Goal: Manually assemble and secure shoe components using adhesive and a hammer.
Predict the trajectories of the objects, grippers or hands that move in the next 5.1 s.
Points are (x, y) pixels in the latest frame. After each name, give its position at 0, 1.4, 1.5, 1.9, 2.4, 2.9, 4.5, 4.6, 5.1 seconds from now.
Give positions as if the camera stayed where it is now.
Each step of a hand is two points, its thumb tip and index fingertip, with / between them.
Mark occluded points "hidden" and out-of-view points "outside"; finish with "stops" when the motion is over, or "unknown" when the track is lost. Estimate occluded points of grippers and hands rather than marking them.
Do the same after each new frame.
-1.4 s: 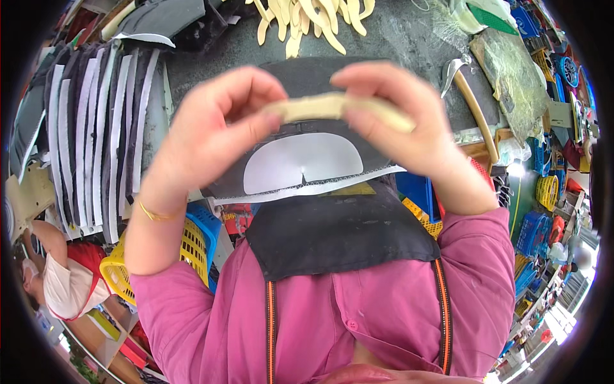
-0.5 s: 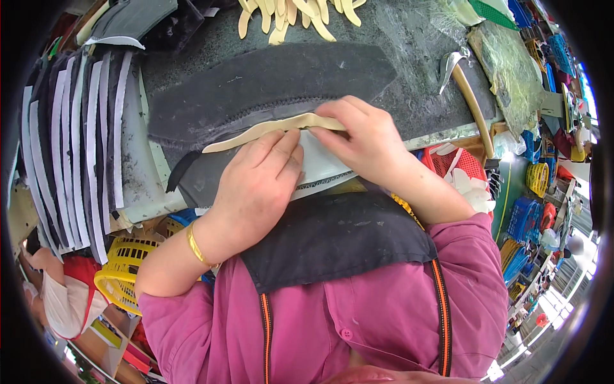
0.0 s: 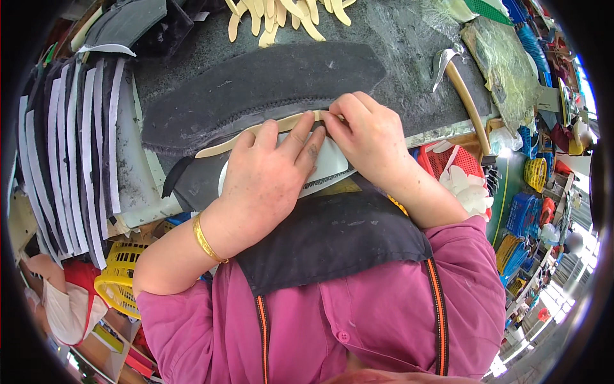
beige foam strip: (288, 123) (263, 129) (263, 129) (263, 129) hidden hidden hidden hidden hidden
black fur-lined shoe upper: (269, 111) (269, 111) (269, 111) (262, 117) (275, 164) (269, 166) (283, 156) (291, 154) (294, 154)
left hand: (304, 164)/(316, 132) (211, 162)/(207, 158) (206, 160)/(203, 157) (277, 186)/(277, 159) (299, 192)/(303, 160) (258, 196)/(261, 166) (270, 203)/(252, 147) (298, 184)/(285, 128) (281, 183)/(296, 143)
right hand: (334, 118)/(336, 113) (279, 173)/(250, 151) (276, 174)/(248, 152) (267, 66)/(280, 52) (324, 171)/(312, 159) (300, 174)/(271, 142) (333, 166)/(313, 144) (344, 183)/(332, 163) (332, 189)/(329, 147)

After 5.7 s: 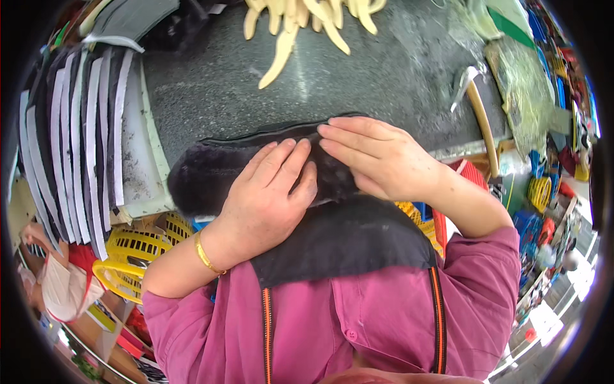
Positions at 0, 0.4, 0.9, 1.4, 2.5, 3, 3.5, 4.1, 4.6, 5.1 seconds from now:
black fur-lined shoe upper: (297, 163) (279, 165) (296, 165) (294, 165) hidden hidden hidden hidden hidden hidden
black fur-lined shoe upper: (134, 23) (134, 23) (134, 23) (134, 23) (134, 23) (150, 14) hidden (302, 162) (314, 174) (320, 172)
wooden-handled hammer: (481, 110) (481, 110) (481, 110) (481, 110) (481, 110) (481, 110) (481, 110) (470, 97) (437, 157) (467, 108)
left hand: (297, 194)/(308, 168) (287, 203)/(299, 173) (276, 208)/(282, 169) (278, 195)/(280, 176) unknown
right hand: (360, 166)/(322, 139) (334, 173)/(289, 147) (384, 160)/(378, 125) (361, 166)/(327, 142) outside outside outside (459, 89)/(464, 67) (398, 151)/(390, 127) (408, 114)/(399, 101)

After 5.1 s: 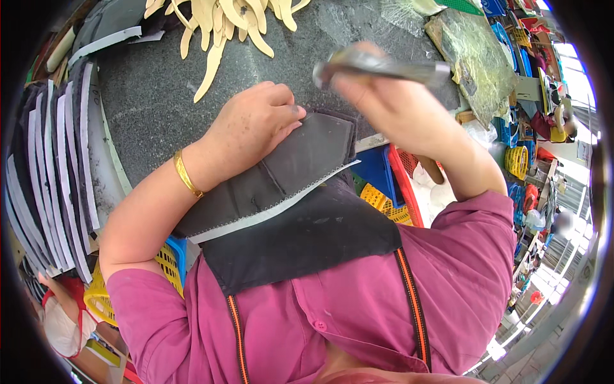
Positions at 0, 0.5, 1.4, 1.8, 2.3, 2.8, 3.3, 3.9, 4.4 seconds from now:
black fur-lined shoe upper: (269, 173) (267, 174) (264, 183) (259, 188) (254, 191) (254, 195) stops
wooden-handled hammer: (384, 77) (346, 104) (327, 129) (317, 120) (306, 140) (308, 154) (285, 156) (272, 175) (263, 173)
left hand: (291, 129)/(298, 115) (282, 127)/(286, 114) (263, 136)/(265, 122) (255, 154)/(258, 138) (244, 157)/(250, 141) (246, 164)/(243, 153) (240, 171)/(238, 161) (229, 171)/(225, 162) (210, 174)/(207, 160)
right hand: (332, 99)/(323, 89) (321, 125)/(317, 115) (312, 141)/(300, 131) (298, 135)/(293, 127) (291, 152)/(283, 140) (278, 157)/(270, 136) (272, 167)/(265, 153) (263, 181)/(258, 155) (253, 176)/(241, 158)

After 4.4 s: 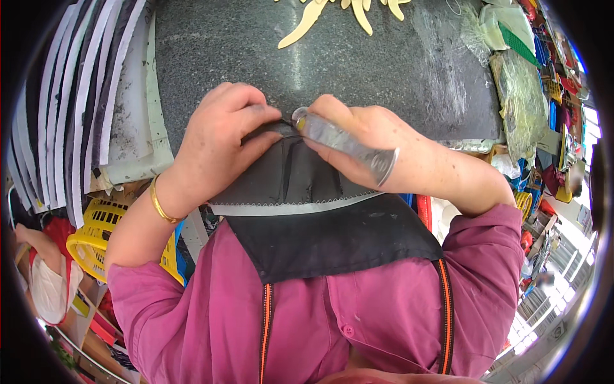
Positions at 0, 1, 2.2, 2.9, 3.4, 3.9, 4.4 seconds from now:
wooden-handled hammer: (345, 144) (331, 124) (346, 180) (359, 128) (315, 153) (303, 161) (313, 140)
left hand: (267, 130)/(272, 114) (257, 141)/(258, 121) (267, 140)/(268, 126) (261, 151)/(265, 140) (242, 154)/(242, 142) (235, 157)/(233, 142) (231, 162)/(227, 139)
right hand: (320, 145)/(313, 122) (301, 141)/(296, 123) (323, 183)/(315, 142) (302, 133)/(300, 108) (295, 155)/(283, 135) (278, 162)/(271, 143) (262, 151)/(256, 123)

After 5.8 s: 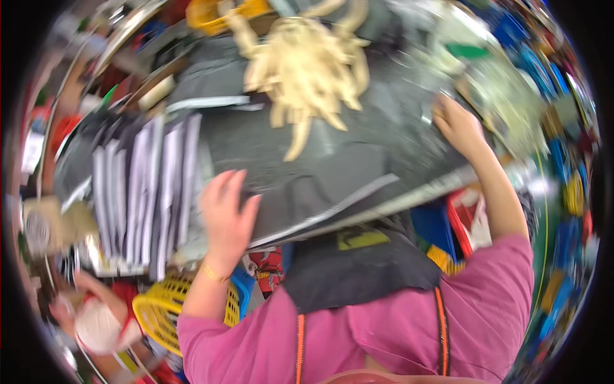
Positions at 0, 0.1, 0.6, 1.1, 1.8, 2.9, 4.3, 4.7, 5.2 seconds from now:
white notched heel stiffener: hidden hidden hidden hidden (392, 241) (316, 190) (303, 167) (308, 174) (327, 199)
left hand: (252, 201)/(239, 176) (256, 213)/(250, 189) (263, 219)/(266, 200) (281, 251)/(273, 242) (335, 271)/(343, 257) (283, 196)/(278, 196) (294, 176)/(293, 159) (292, 180)/(298, 176) (324, 232)/(325, 225)
right hand: (434, 114)/(438, 100) (433, 115)/(433, 98) (484, 213)/(486, 218) (474, 176)/(477, 173) (361, 266)/(356, 254) (341, 176)/(353, 183) (318, 173)/(321, 170) (331, 170)/(329, 167) (346, 227)/(351, 222)

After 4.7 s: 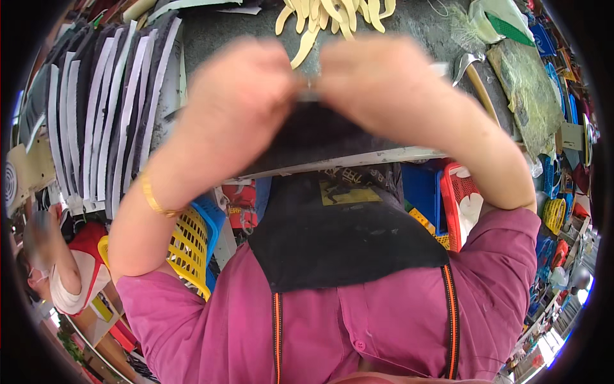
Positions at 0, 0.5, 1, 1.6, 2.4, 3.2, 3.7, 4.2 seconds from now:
white notched heel stiffener: (307, 91) (322, 130) (325, 145) stops
beige foam strip: hidden hidden outside outside hidden (320, 109) (313, 106) (326, 107)
left hand: (286, 91)/(295, 88) (313, 169)/(316, 161) outside outside outside (287, 117)/(281, 113) (324, 160)/(335, 131) (337, 153)/(356, 126)
right hand: (339, 91)/(337, 86) (341, 167)/(349, 163) outside outside unknown

